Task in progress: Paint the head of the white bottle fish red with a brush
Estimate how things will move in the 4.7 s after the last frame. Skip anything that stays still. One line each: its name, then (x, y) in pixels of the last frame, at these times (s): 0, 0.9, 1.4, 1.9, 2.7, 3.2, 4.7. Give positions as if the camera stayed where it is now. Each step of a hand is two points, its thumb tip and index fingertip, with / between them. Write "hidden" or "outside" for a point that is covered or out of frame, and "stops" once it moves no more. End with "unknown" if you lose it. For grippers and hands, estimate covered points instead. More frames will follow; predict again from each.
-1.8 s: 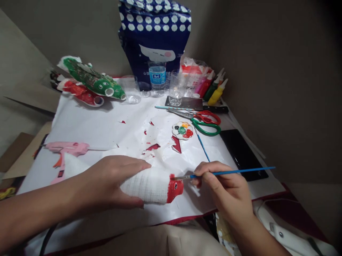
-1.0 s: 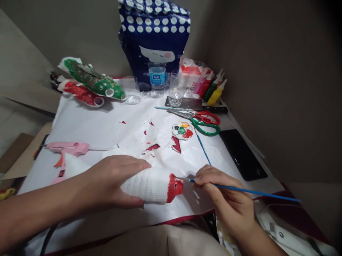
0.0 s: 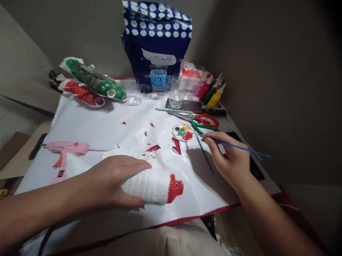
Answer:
blue-handled paintbrush: (231, 145) (224, 173) (222, 174) (220, 172) (221, 173) (244, 220) (243, 202)
right hand: (207, 140)/(202, 139) (207, 169)/(201, 175) (205, 170)/(199, 176) (203, 168)/(199, 175) (203, 169)/(199, 177) (208, 203)/(196, 204) (207, 196)/(197, 199)

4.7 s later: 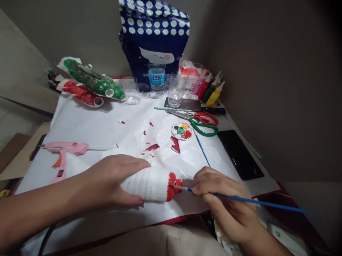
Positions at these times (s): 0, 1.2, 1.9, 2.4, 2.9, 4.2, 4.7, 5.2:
blue-handled paintbrush: (240, 199) (213, 138) (232, 182) (231, 179) (228, 172) (216, 165) (244, 199) (235, 188)
right hand: (205, 193)/(194, 197) (198, 135)/(195, 137) (209, 178)/(203, 180) (206, 176)/(200, 181) (208, 173)/(200, 177) (205, 163)/(202, 171) (215, 193)/(207, 197) (209, 182)/(200, 188)

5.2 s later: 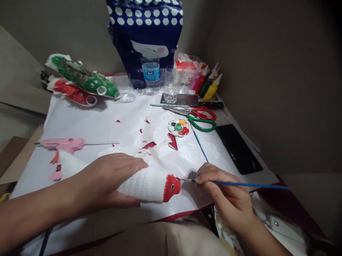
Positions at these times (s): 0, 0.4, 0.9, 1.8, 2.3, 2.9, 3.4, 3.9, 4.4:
blue-handled paintbrush: (232, 184) (214, 164) (232, 179) (228, 178) (225, 171) (215, 166) (230, 156) (214, 134) (230, 163)
right hand: (206, 179)/(197, 186) (200, 162)/(196, 170) (207, 177)/(199, 182) (205, 178)/(197, 184) (205, 172)/(197, 178) (201, 164)/(194, 171) (209, 153)/(203, 159) (197, 134)/(193, 134) (207, 159)/(202, 166)

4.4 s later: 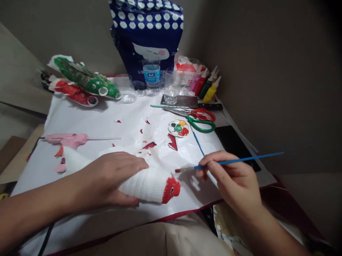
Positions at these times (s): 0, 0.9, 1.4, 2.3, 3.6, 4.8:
blue-handled paintbrush: (229, 162) (212, 166) (217, 167) (215, 167) stops
right hand: (206, 159)/(201, 165) (198, 165)/(193, 169) (199, 163)/(193, 169) (200, 165)/(196, 173) (200, 164)/(197, 172) (202, 162)/(199, 172)

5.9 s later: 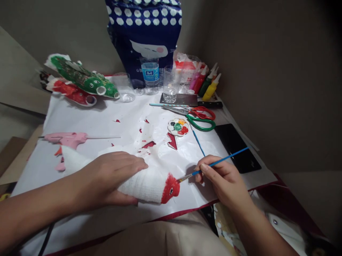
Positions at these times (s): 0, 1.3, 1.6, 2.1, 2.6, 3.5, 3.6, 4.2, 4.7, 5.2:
blue-handled paintbrush: (213, 164) (221, 158) (220, 134) (213, 132) (227, 143) (215, 166) stops
right hand: (200, 163)/(197, 170) (207, 154)/(204, 161) (202, 132)/(198, 132) (196, 132)/(193, 133) (211, 141)/(210, 148) (204, 162)/(203, 171) (202, 163)/(201, 172) (201, 162)/(200, 170) (202, 163)/(199, 171) (200, 163)/(198, 172)

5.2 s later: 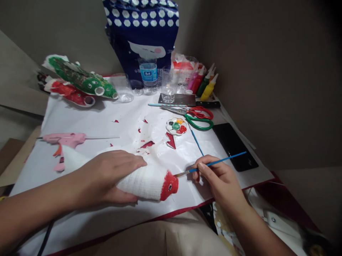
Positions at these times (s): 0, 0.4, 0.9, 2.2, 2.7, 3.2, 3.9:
blue-handled paintbrush: (211, 164) (223, 178) (227, 181) (210, 162) (208, 161) (211, 163) (209, 131)
right hand: (198, 162)/(196, 171) (204, 179)/(197, 183) (206, 182)/(198, 187) (197, 161)/(194, 170) (195, 160)/(194, 169) (197, 162)/(196, 171) (193, 130)/(190, 133)

